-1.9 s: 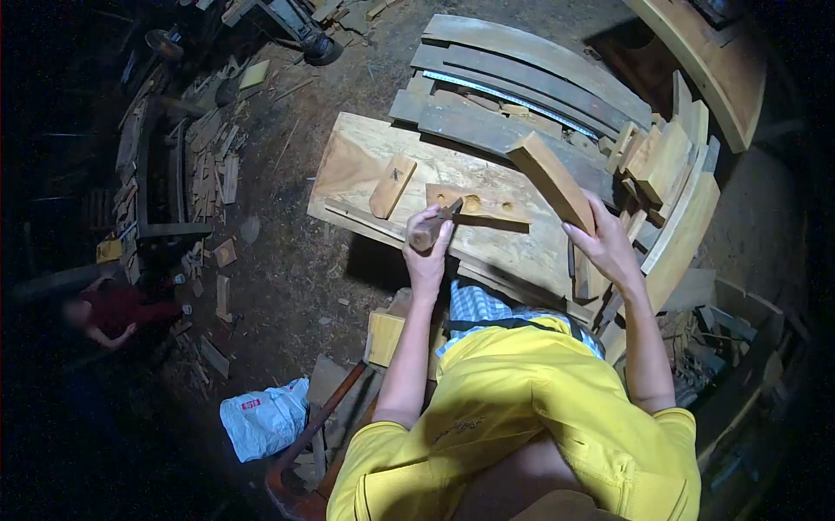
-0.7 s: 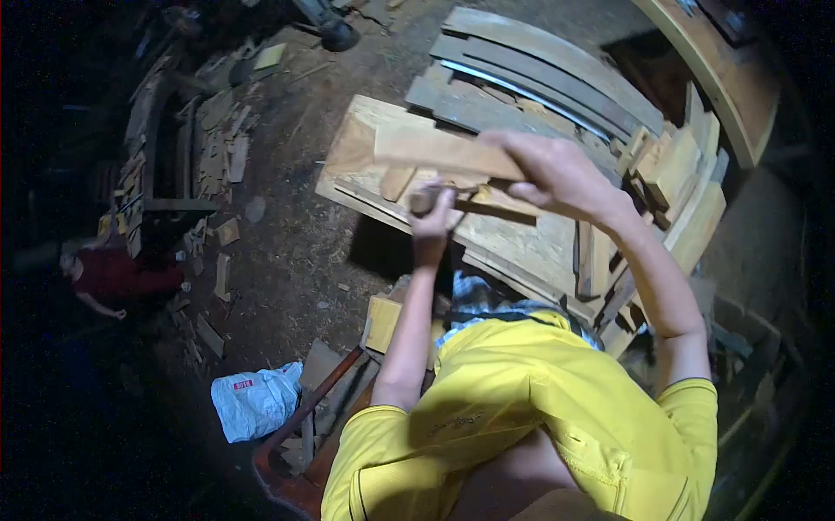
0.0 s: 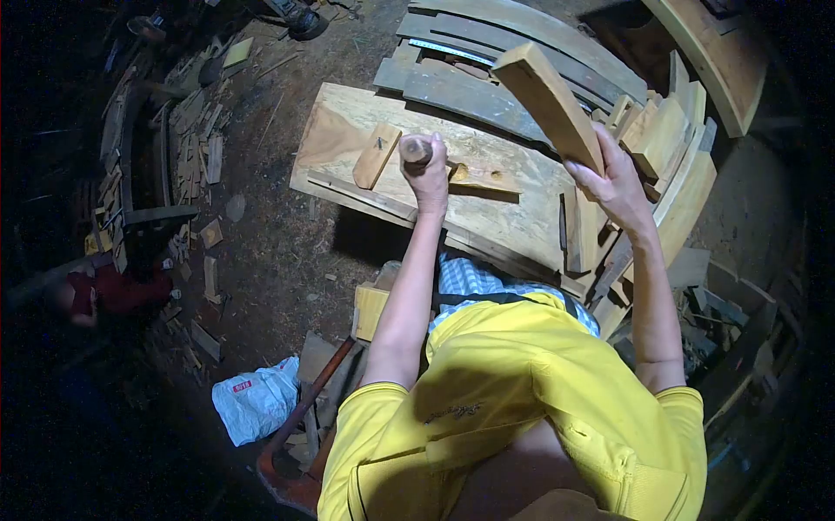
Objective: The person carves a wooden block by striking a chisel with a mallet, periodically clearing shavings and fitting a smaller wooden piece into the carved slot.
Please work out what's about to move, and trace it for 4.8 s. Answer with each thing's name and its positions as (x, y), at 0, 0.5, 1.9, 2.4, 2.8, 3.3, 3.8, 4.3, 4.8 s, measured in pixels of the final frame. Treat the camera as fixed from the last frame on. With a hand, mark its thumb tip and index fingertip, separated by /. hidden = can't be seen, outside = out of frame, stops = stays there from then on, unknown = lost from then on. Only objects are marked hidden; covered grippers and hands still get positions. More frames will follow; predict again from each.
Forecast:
wooden-handled chisel: (425, 156) (446, 136) (507, 155) (430, 176) (436, 198) (399, 213) (307, 222) (310, 184) (287, 169)
long wooden bar mallet: (553, 111) (469, 105) (580, 161) (569, 172) (417, 236) (537, 232) (554, 223) (540, 203) (522, 180)
carved wooden block with holes and slot: (472, 177) (472, 177) (472, 177) (472, 177) (472, 177) (472, 177) (472, 177) (455, 166) (485, 161)
left hand: (437, 136)/(430, 141) (451, 110)/(448, 110) (541, 160)/(536, 141) (451, 179)/(437, 162) (446, 205)/(431, 191) (383, 215)/(382, 210) (322, 199)/(323, 210) (325, 172)/(314, 172) (305, 157)/(298, 159)
right hand: (569, 163)/(576, 123) (506, 148)/(497, 108) (579, 187)/(591, 166) (573, 216)/(587, 184) (461, 248)/(424, 229) (551, 274)/(549, 235) (552, 249)/(566, 227) (488, 191)/(495, 150) (503, 155)/(478, 164)

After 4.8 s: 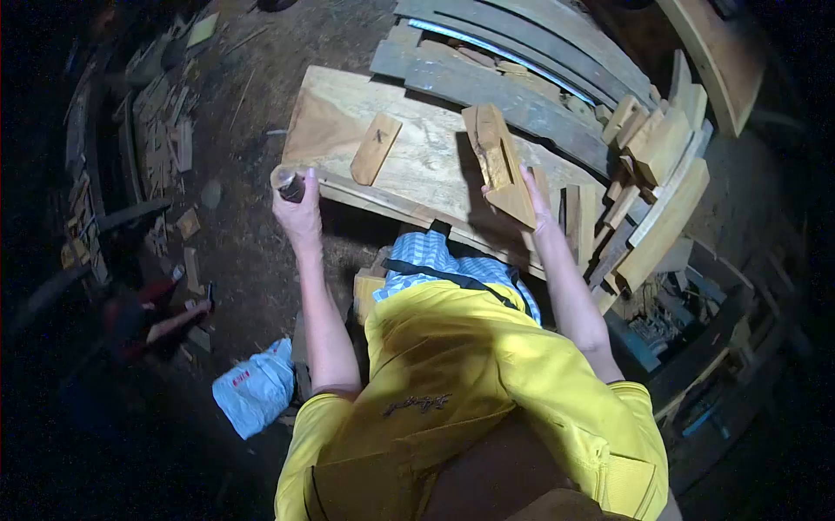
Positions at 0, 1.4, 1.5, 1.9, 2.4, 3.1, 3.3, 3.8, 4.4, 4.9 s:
wooden-handled chisel: (292, 188) (285, 143) (280, 139) (423, 126) (562, 202) (563, 179) (559, 175) (559, 173) (563, 162) (557, 155)
long wooden bar mallet: (538, 190) hidden hidden (539, 195) (537, 181) (646, 247) (623, 211) (646, 231) (681, 248) (612, 173)
carved wooden block with holes and slot: (500, 167) (480, 166) (473, 155) (485, 156) stops
left hand: (312, 173)/(303, 174) (311, 125)/(303, 129) (310, 122)/(303, 125) (450, 117)/(437, 107) (571, 223)/(584, 213) (580, 191)/(589, 181) (580, 188)/(589, 177) (573, 185)/(582, 169) (581, 174)/(588, 160) (576, 165)/(582, 151)
right hand: (521, 165)/(492, 169) (525, 152)/(523, 154) (513, 136)/(509, 139) (543, 188)/(560, 179) (541, 221)/(551, 213) (621, 254)/(631, 254) (607, 236)/(619, 234) (626, 248)/(637, 247) (659, 254)/(660, 254) (598, 207)/(616, 199)

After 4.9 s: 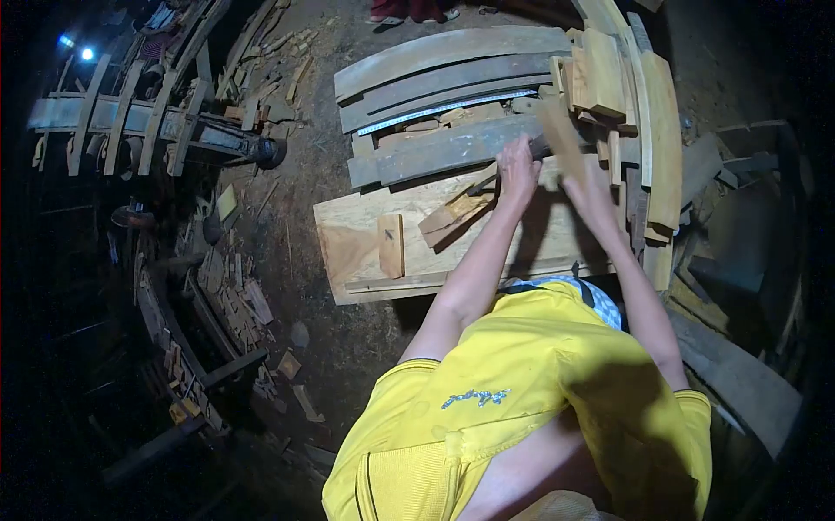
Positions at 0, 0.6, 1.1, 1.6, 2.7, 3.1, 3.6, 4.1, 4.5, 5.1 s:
wooden-handled chisel: (511, 163) (416, 228) (410, 254) (412, 252) (435, 222) (419, 225) (527, 164) (525, 162) (520, 164) (506, 166)
long wooden bar mallet: (562, 141) (568, 158) (364, 336) (389, 335) (389, 272) (512, 220) (647, 199) (599, 172) (623, 151) (647, 172)
left hand: (534, 159)/(527, 144) (422, 228)/(410, 224) (413, 254)/(401, 246) (409, 258)/(402, 250) (408, 257)/(412, 244) (423, 224)/(412, 218) (549, 171)/(546, 149) (550, 166)/(546, 144) (543, 166)/(538, 145) (521, 171)/(516, 151)
right hand: (569, 181)/(583, 160) (573, 197)/(583, 178) (404, 327)/(357, 334) (435, 330)/(392, 334) (422, 268)/(389, 266) (542, 258)/(538, 218) (652, 223)/(663, 199) (604, 200)/(620, 173) (619, 172)/(639, 150) (643, 192)/(656, 172)

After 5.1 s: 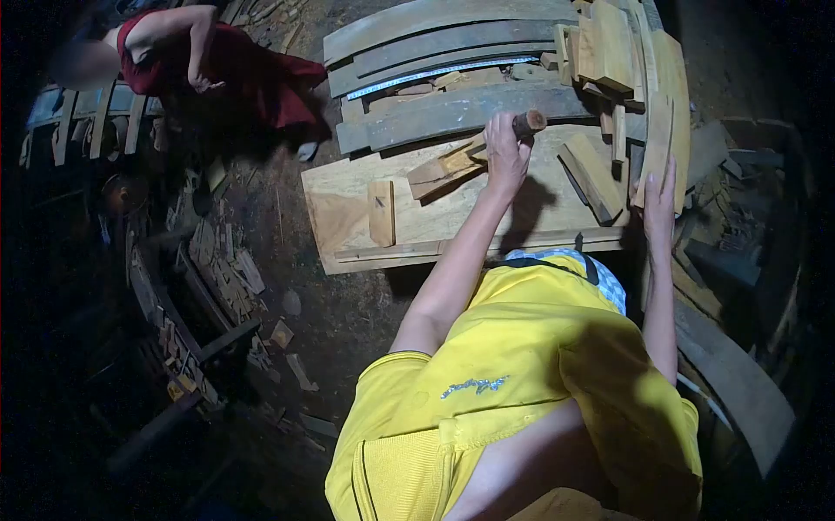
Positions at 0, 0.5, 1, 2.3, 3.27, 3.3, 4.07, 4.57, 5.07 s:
wooden-handled chisel: (505, 134) (522, 135) (511, 136) (520, 148) (396, 183) (396, 186) (404, 202) (396, 182) (510, 141)
long wooden bar mallet: (656, 152) (629, 149) (627, 138) (605, 156) (599, 143) (580, 141) (366, 333) (496, 163) (640, 150)
left hand: (522, 139)/(517, 119) (546, 138)/(542, 121) (538, 136)/(532, 120) (550, 148)/(547, 130) (391, 182)/(384, 179) (386, 188)/(381, 186) (389, 222)/(387, 214) (393, 182)/(389, 173) (540, 145)/(537, 123)
right hand: (651, 173)/(665, 154) (622, 168)/(648, 148) (620, 156)/(642, 133) (608, 184)/(628, 158) (600, 180)/(616, 144) (586, 181)/(600, 141) (386, 271)/(381, 263) (532, 202)/(524, 158) (650, 179)/(659, 149)

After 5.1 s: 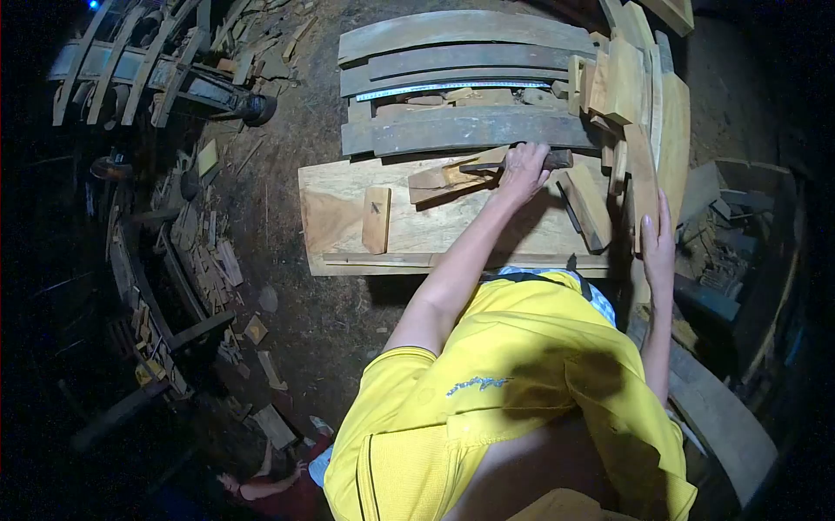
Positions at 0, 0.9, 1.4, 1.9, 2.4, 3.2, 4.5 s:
wooden-handled chisel: (517, 164) (497, 157) (394, 194) (391, 208) (394, 205) (525, 160) (514, 159)
long wooden bar mallet: (642, 188) (589, 166) (472, 170) (352, 294) (455, 195) (665, 200) (648, 177)
left hand: (545, 171)/(545, 150) (526, 164)/(522, 144) (390, 193)/(383, 186) (389, 223)/(385, 224) (380, 210)/(382, 204) (546, 168)/(548, 147) (540, 165)/(541, 148)
right hand: (648, 216)/(660, 188) (588, 194)/(606, 165) (502, 227)/(494, 188) (396, 296)/(380, 278) (504, 245)/(496, 197) (659, 230)/(674, 213) (618, 199)/(627, 183)

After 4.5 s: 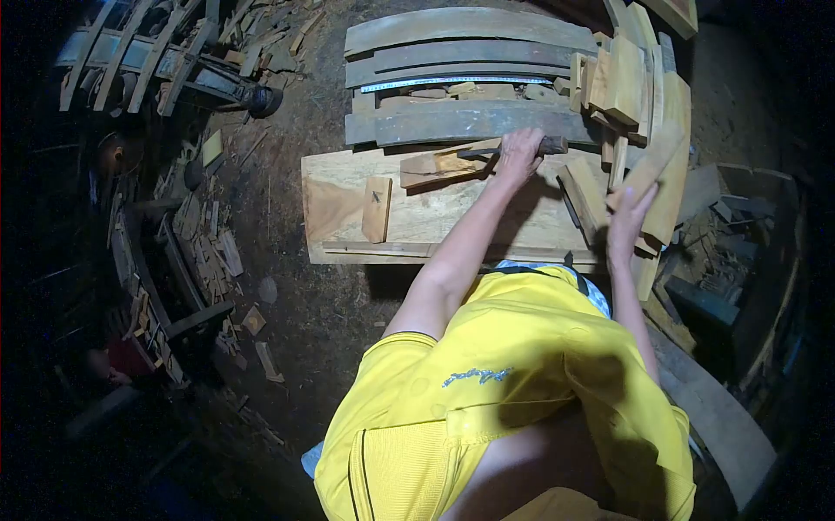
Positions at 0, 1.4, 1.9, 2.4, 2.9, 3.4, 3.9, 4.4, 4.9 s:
wooden-handled chisel: (513, 150) (396, 190) (398, 190) (404, 187) (399, 183) (514, 141) (524, 140) stops
long wooden bar mallet: (646, 169) (299, 353) (353, 234) (340, 287) (481, 176) (652, 208) (648, 210) (662, 191) (587, 162)
left hand: (539, 157)/(540, 140) (379, 192)/(378, 187) (383, 205)/(374, 194) (386, 208)/(381, 198) (382, 189)/(383, 185) (530, 149)/(527, 127) (549, 149)/(547, 128) (549, 143)/(547, 124) (548, 140)/(544, 121)
right hand: (615, 190)/(625, 175) (330, 337)/(291, 351) (396, 238)/(391, 233) (388, 226)/(392, 224) (508, 221)/(510, 183) (653, 235)/(664, 215) (651, 235)/(662, 216) (653, 214)/(664, 200) (588, 191)/(608, 167)

